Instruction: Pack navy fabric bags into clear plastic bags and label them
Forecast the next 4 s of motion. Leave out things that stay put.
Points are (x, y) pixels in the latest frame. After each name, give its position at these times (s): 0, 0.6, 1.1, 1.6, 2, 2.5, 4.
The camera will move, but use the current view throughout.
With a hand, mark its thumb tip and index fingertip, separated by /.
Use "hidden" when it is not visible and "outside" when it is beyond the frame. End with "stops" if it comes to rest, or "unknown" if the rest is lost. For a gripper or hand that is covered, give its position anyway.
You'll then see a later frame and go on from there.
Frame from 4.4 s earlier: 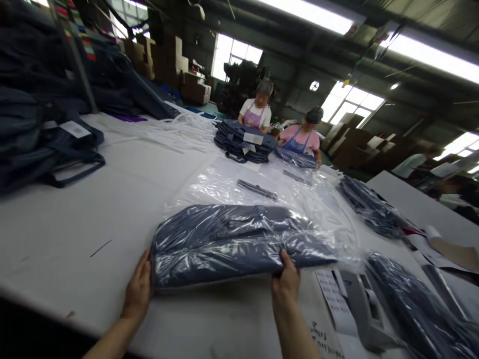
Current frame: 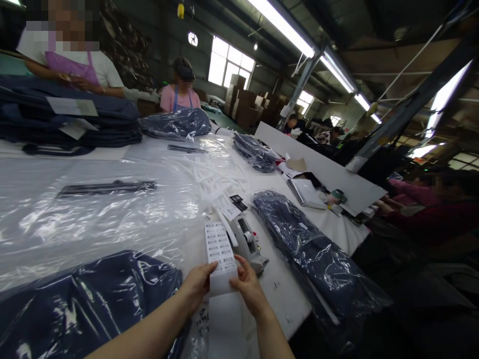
white sheet of barcode labels: (219, 254) (215, 248) (215, 256) (176, 270) stops
small white barcode sticker: hidden hidden (232, 276) (123, 304) outside outside outside
left hand: (217, 260)/(220, 265) (219, 260)/(225, 262) (213, 255)/(220, 254) outside outside outside outside
right hand: (231, 278)/(235, 255) (224, 276)/(226, 269) (236, 278)/(234, 277) (113, 308)/(141, 273) outside outside outside

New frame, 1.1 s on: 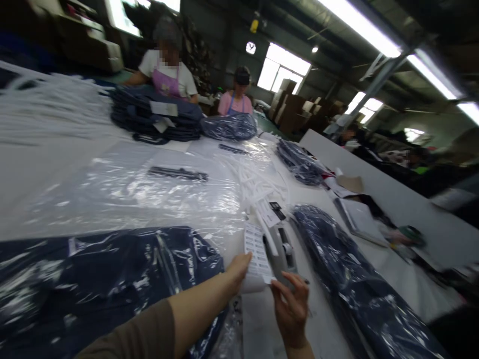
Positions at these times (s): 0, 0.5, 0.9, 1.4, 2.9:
white sheet of barcode labels: (256, 255) (226, 256) stops
small white barcode sticker: (272, 281) (189, 268) (100, 274) (109, 268) (55, 288)
left hand: (252, 254)/(257, 255) outside outside (40, 339)/(58, 318) (9, 318)/(30, 293)
right hand: (276, 285)/(274, 283) (186, 268)/(201, 248) (99, 268)/(122, 251) (110, 262)/(121, 249) (66, 295)/(60, 282)

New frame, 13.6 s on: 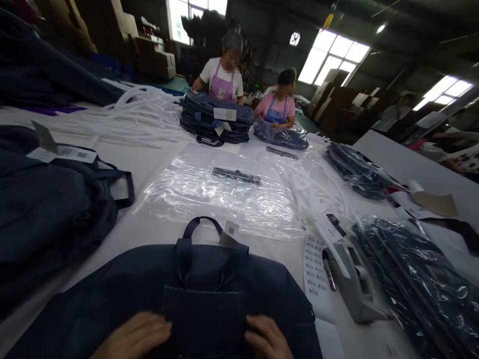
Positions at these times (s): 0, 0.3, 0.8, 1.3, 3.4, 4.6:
navy fabric bag with handles and hang tag: (204, 309) (200, 314) (201, 305) (207, 286) (230, 264) (214, 272)
left hand: (142, 346)/(167, 336) (181, 255)/(193, 261) (190, 250)/(202, 251) (219, 216)/(218, 216) (258, 218)/(253, 223) (250, 224)/(246, 225)
right hand: (253, 342)/(242, 332) (234, 261)/(224, 262) (236, 284)/(226, 267) (236, 228)/(233, 225) (267, 223)/(263, 217) (260, 221)/(256, 220)

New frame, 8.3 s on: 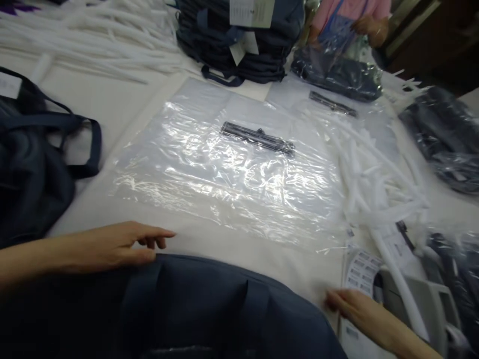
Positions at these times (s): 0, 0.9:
navy fabric bag with handles and hang tag: (191, 319) outside
left hand: (155, 248)/(173, 234) (114, 250)/(114, 250)
right hand: (318, 292)/(316, 298) (306, 302)/(303, 300)

